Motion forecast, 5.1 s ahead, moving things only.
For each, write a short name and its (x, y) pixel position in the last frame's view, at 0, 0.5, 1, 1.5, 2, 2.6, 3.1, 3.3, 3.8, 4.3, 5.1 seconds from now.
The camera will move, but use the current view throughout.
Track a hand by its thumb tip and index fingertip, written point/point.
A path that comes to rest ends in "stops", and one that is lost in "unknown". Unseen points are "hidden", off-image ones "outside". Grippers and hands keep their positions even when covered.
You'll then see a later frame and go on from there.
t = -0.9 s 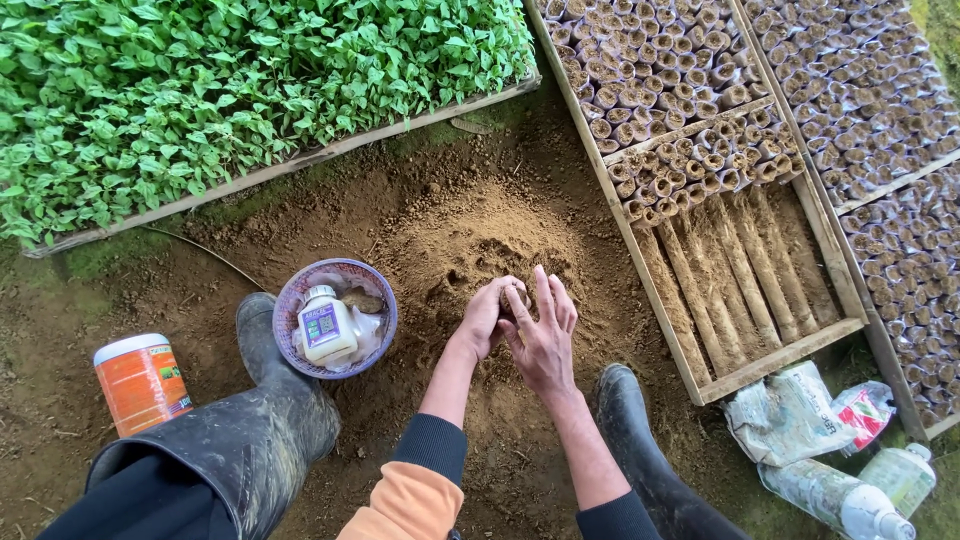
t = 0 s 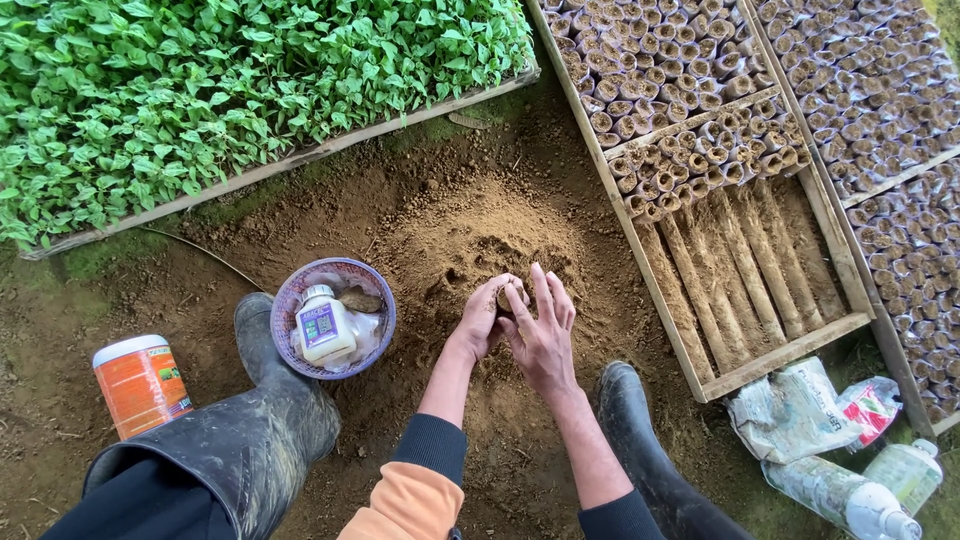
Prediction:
small soil-filled seedling tube: (507, 299) (507, 298) (506, 299) (504, 299) (496, 302) (480, 299) (489, 301) (489, 302) (496, 299) (496, 302) (522, 316)
left hand: (505, 277)/(516, 285) (500, 278)/(513, 287) (498, 277)/(511, 289) (499, 279)/(512, 287) (492, 280)/(503, 289) (474, 279)/(484, 291) (468, 270)/(498, 283) (472, 275)/(498, 284) (480, 273)/(505, 285) (482, 278)/(506, 289) (507, 284)/(534, 313)
right hand: (501, 316)/(505, 289) (502, 317)/(501, 293) (502, 320)/(496, 308) (505, 313)/(506, 298) (510, 310)/(512, 306) (514, 306)/(528, 332) (485, 330)/(490, 287) (482, 330)/(491, 290) (482, 334)/(490, 294) (486, 325)/(501, 295) (522, 338)/(526, 320)

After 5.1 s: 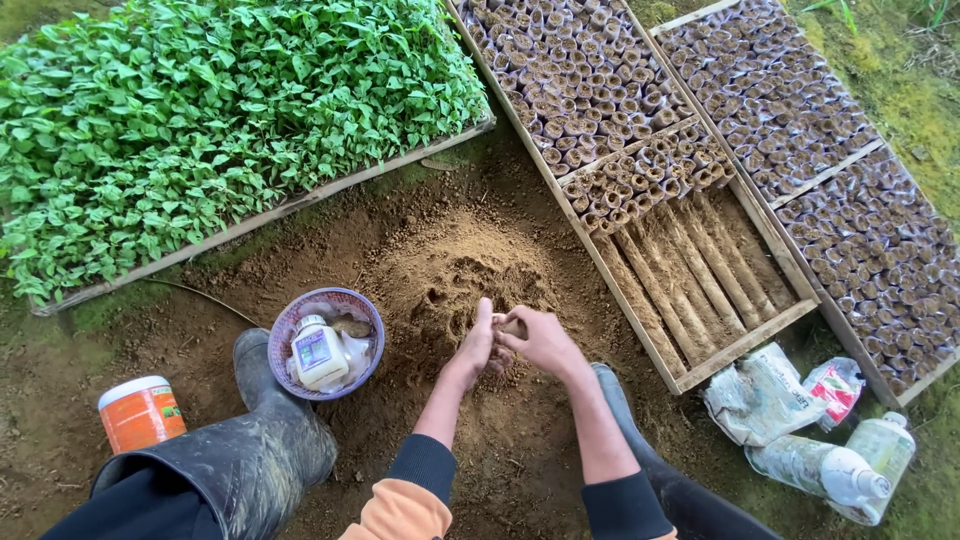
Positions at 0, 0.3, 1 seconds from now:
small soil-filled seedling tube: (502, 326) (600, 305) (610, 233)
left hand: (485, 297)/(513, 323) (536, 385)/(538, 354) (528, 435)/(523, 394)
right hand: (504, 345)/(506, 329) (587, 313)/(590, 308) (596, 233)/(608, 250)

